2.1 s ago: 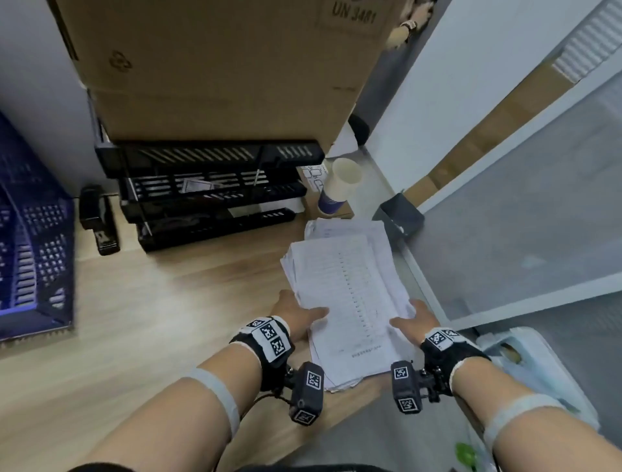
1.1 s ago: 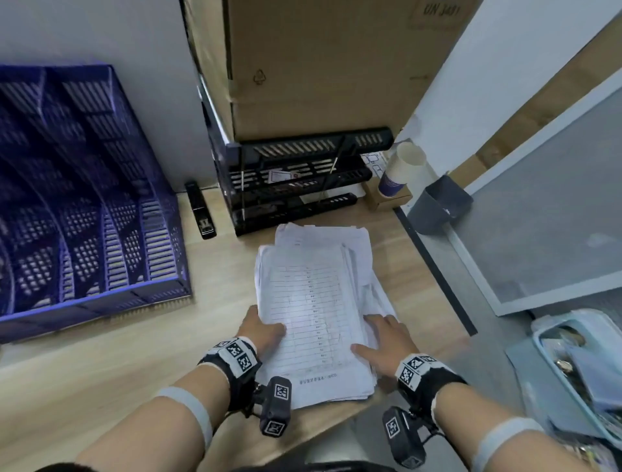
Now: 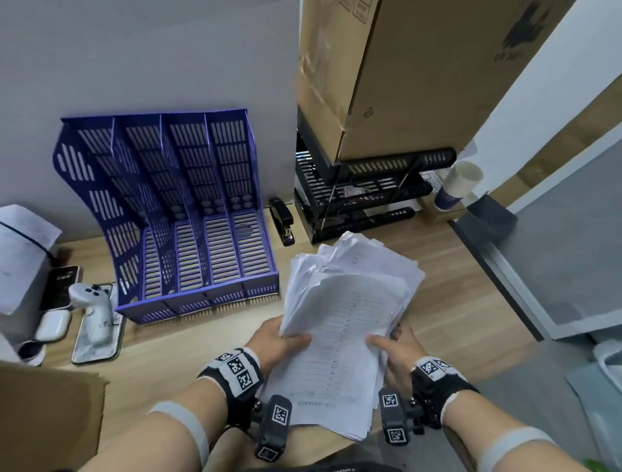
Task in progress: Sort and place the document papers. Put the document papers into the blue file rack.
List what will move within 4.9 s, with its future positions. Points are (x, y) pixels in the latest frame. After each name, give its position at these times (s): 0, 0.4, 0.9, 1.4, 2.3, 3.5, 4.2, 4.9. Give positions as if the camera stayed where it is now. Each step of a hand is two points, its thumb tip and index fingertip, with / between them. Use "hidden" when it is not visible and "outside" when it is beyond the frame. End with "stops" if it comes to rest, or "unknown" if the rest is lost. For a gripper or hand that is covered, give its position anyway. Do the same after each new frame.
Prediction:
thick stack of white papers: (342, 331) (315, 277) (297, 291) (271, 375) (272, 380) (267, 384) stops
printed table sheet: (335, 350) (315, 335) (286, 313) (264, 388) (267, 392) (306, 338) (338, 303) (368, 366)
left hand: (313, 340)/(308, 332) (210, 316)/(217, 311) (256, 300)/(252, 287) (227, 359)/(220, 363) (209, 370)/(205, 371) (296, 300)/(296, 286) (282, 320)/(281, 303) (274, 352)/(283, 341)
right hand: (362, 342)/(381, 322) (338, 297)/(336, 282) (321, 315)/(319, 302) (309, 355)/(310, 335) (316, 387)/(320, 381) (336, 295)/(324, 298) (361, 317)/(358, 303) (416, 383)/(401, 361)

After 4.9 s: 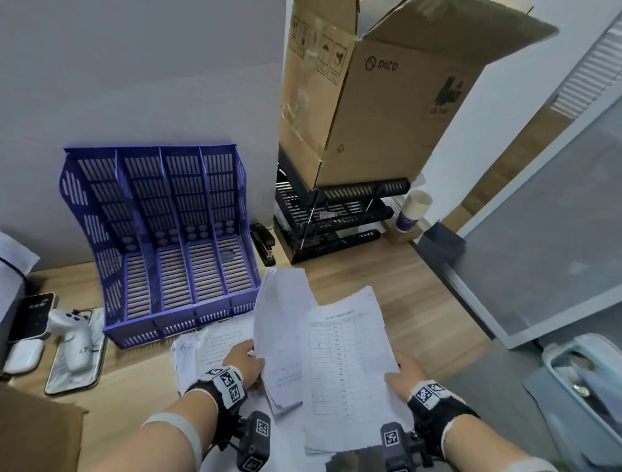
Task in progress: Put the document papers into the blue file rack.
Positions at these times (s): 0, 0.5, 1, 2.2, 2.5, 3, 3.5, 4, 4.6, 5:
printed table sheet: (348, 370) (400, 312) (428, 301) stops
sparsely printed white document: (285, 336) (306, 328) (313, 308) (368, 317) (366, 317) (366, 317) (366, 317) (366, 317) hidden hidden
densely printed text document: hidden hidden hidden (268, 386) (268, 386) (248, 404) (270, 382) (310, 338) (362, 318) (362, 318)
titled text document: hidden hidden hidden hidden hidden hidden hidden hidden (248, 401) (265, 394)
left hand: (260, 364)/(268, 353) (263, 356)/(270, 342) (263, 341)/(271, 328) (276, 343)/(281, 335) (236, 355)/(232, 340) (191, 393)/(188, 385) (214, 379)/(196, 371) (277, 342)/(279, 332) (193, 383)/(178, 369) (229, 380)/(231, 373)
right hand: (391, 377)/(377, 360) (419, 336)/(423, 313) (391, 352)/(396, 326) (389, 367)/(386, 370) (381, 364)/(384, 363) (294, 389)/(297, 385) (321, 363)/(318, 360) (356, 366)/(352, 352) (318, 369)/(315, 366) (298, 387)/(303, 379)

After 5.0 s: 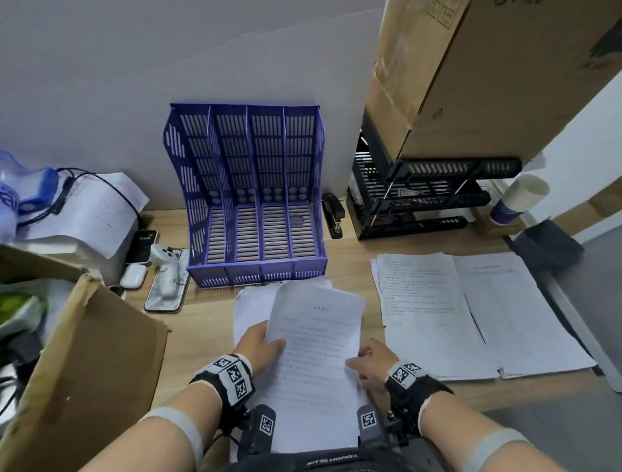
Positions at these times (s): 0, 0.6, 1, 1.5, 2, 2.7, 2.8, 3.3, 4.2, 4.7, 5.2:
titled text document: (313, 360) (416, 298) (424, 312) (424, 312) hidden hidden hidden hidden hidden hidden hidden
titled text document with margin marks: hidden (300, 359) (300, 359) (312, 353) (402, 295) (423, 303) stops
faintly printed white sheet: hidden hidden hidden hidden (304, 359) (301, 361) (303, 360) (322, 354) (504, 299) (514, 311) (514, 311)
left hand: (283, 338)/(285, 333) (293, 302)/(293, 299) (240, 328)/(234, 317) (289, 321)/(287, 325) (290, 299)/(288, 294) (254, 339)/(246, 339) (260, 339)/(257, 339) (279, 321)/(260, 310) (469, 300)/(463, 287) (409, 296)/(409, 288) (258, 341)/(250, 330)
right hand: (346, 363)/(353, 357) (466, 336)/(459, 321) (362, 356)/(353, 350) (348, 356)/(355, 340) (453, 329)/(447, 320) (346, 365)/(349, 354) (348, 365)/(349, 354) (383, 347)/(380, 345) (576, 344)/(562, 331) (516, 322)/(515, 310) (349, 361)/(351, 360)

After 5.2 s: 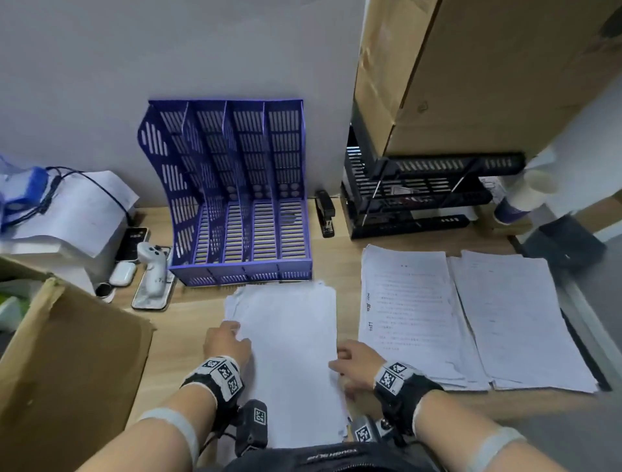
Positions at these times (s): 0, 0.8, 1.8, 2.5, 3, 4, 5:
blank white sheet: (290, 360) (265, 367) (287, 375) (367, 338) (412, 365) hidden hidden
worksheet with small pictures: hidden (201, 341) (235, 336) (278, 314) (350, 338) (354, 348) (318, 331)
left hand: (244, 342)/(237, 329) (198, 355)/(181, 341) (236, 356)/(236, 356) (234, 294)/(240, 282) (312, 307)/(318, 292) (293, 334)/(298, 327) (183, 366)/(151, 345)
right hand: (331, 368)/(335, 366) (303, 339)/(297, 342) (330, 360)/(327, 356) (396, 339)/(390, 325) (401, 345)/(393, 335) (401, 350)/(387, 331) (258, 389)/(258, 373)

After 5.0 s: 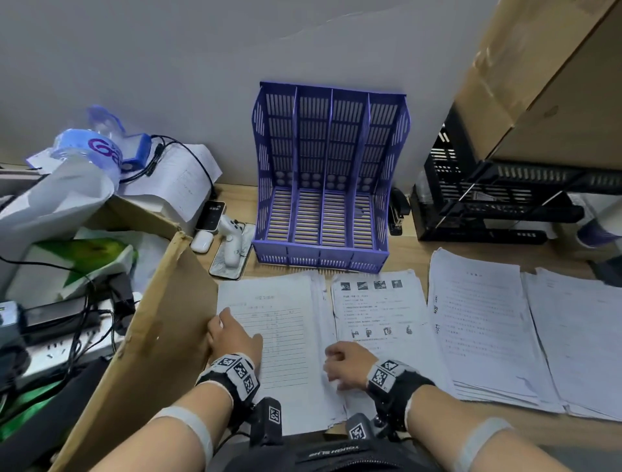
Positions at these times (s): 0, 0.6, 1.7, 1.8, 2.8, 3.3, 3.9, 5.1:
lined form sheet: (272, 348) (296, 343) (504, 338) (532, 339) (591, 341) stops
multi-page text document: hidden hidden (306, 299) (306, 299) (306, 299) (289, 348) (299, 340) (358, 308)
left hand: (255, 335)/(227, 311) (256, 323)/(243, 315) (469, 315)/(471, 307) (483, 317)/(488, 313) (263, 338)/(239, 320) (249, 341)/(238, 328) (264, 317)/(256, 327) (311, 274)/(302, 267)
right hand: (328, 368)/(324, 353) (345, 343)/(346, 340) (578, 394)/(572, 384) (610, 401)/(601, 391) (361, 354)/(356, 348) (341, 350)/(338, 345) (341, 346)/(353, 332) (424, 336)/(413, 333)

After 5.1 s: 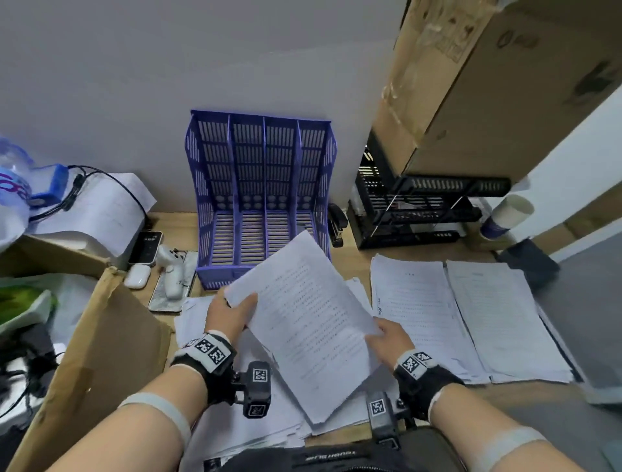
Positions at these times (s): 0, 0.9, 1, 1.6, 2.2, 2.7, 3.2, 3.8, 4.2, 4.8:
multi-page text document: (306, 321) (415, 296) (422, 302) (426, 315) (438, 318) (438, 318) (438, 318) (438, 318) (438, 318) hidden
contract with title cover page: hidden (241, 335) (241, 335) (241, 335) (241, 335) (253, 370) (277, 344) (338, 298) (367, 300) (432, 315)
left hand: (256, 296)/(247, 289) (387, 311)/(381, 303) (392, 319)/(383, 306) (385, 322)/(373, 303) (263, 328)/(265, 318) (209, 377)/(207, 367) (251, 334)/(238, 331) (305, 293)/(307, 292) (328, 266)/(324, 271) (345, 309)/(350, 305)
right hand: (368, 337)/(359, 336) (450, 345)/(441, 333) (467, 343)/(455, 337) (474, 351)/(470, 351) (378, 331)/(369, 327) (294, 370)/(292, 365) (330, 342)/(319, 333) (356, 327)/(382, 297) (397, 342)/(392, 324) (468, 327)/(477, 307)

